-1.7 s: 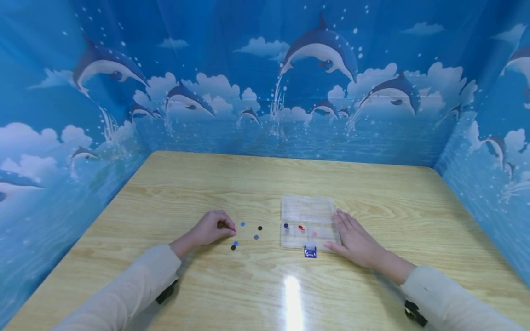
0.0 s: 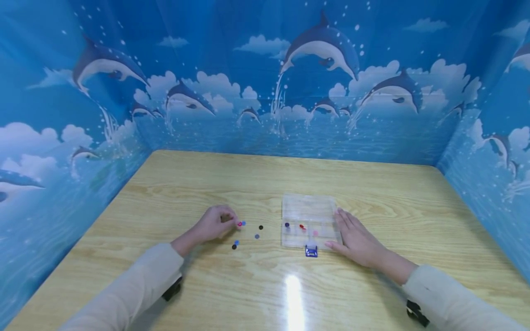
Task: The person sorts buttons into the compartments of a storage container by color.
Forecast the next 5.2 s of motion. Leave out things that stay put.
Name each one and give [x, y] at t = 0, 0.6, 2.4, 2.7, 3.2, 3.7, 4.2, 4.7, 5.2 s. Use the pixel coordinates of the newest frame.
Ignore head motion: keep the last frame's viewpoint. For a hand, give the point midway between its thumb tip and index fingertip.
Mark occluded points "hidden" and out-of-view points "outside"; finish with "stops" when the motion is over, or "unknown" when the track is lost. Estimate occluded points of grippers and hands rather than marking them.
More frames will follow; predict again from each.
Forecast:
pink button: [240, 224] [245, 223] [268, 220] [270, 220] [279, 220] [288, 220] [297, 221] [308, 224] [314, 225]
left hand: [236, 224] [241, 223] [264, 220] [268, 220] [277, 220] [286, 219] [294, 220] [305, 223] [313, 224]

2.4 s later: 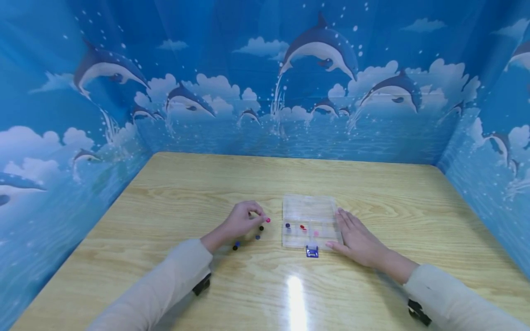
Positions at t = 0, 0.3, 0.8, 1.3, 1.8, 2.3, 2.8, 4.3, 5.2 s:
pink button: [268, 221] [271, 221] [279, 221] [288, 221] [297, 221] [309, 224] [315, 225] [318, 231] [318, 231]
left hand: [265, 220] [268, 221] [277, 221] [286, 220] [294, 221] [306, 223] [313, 225] [305, 219] [293, 221]

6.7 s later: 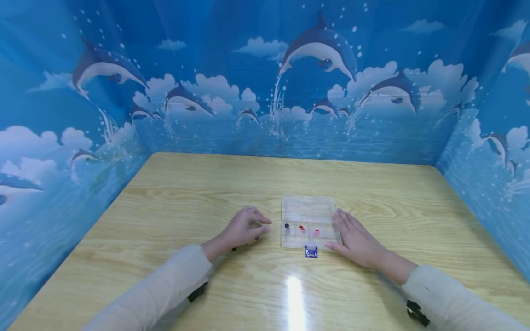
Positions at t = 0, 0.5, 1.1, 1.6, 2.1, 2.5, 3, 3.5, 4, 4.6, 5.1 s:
gray button: hidden hidden [258, 237] [258, 237] [258, 237] [257, 237] [258, 235] [260, 232] [263, 231] [268, 229] [275, 227]
left hand: [269, 227] [262, 234] [258, 237] [258, 238] [257, 238] [255, 239] [256, 235] [258, 232] [261, 232] [266, 230] [273, 229]

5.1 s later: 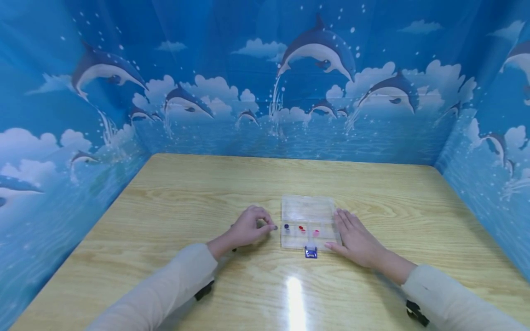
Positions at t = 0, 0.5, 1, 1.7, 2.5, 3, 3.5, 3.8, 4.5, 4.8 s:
gray button: [275, 227] [282, 225] [289, 224] [299, 225] [314, 227] [325, 229] [329, 228] [331, 228] [332, 230] [333, 231]
left hand: [273, 229] [279, 227] [286, 225] [296, 225] [312, 228] [323, 229] [328, 230] [329, 229] [332, 229] [329, 226]

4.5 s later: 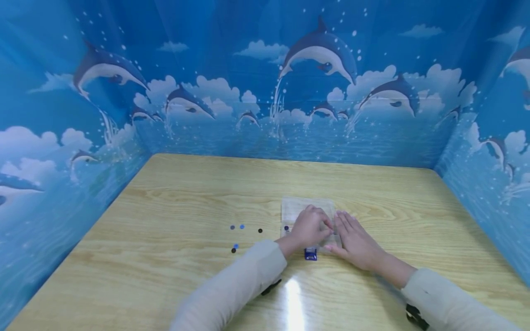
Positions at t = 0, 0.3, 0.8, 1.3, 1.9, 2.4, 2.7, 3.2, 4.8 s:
left hand: [332, 231] [329, 228] [326, 230] [321, 230] [310, 231] [301, 232] [296, 230] [287, 229] [258, 226]

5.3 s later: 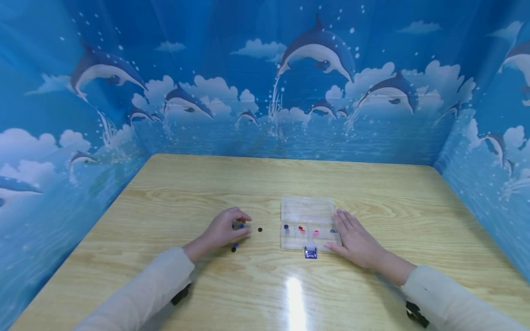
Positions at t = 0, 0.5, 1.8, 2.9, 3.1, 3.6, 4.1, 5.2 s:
gray button: [232, 226] [232, 226] [232, 226] [232, 227] [232, 227] [232, 226] [235, 225] [247, 223]
left hand: [250, 227] [243, 228] [232, 226] [231, 228] [230, 229] [230, 227] [233, 225] [245, 223]

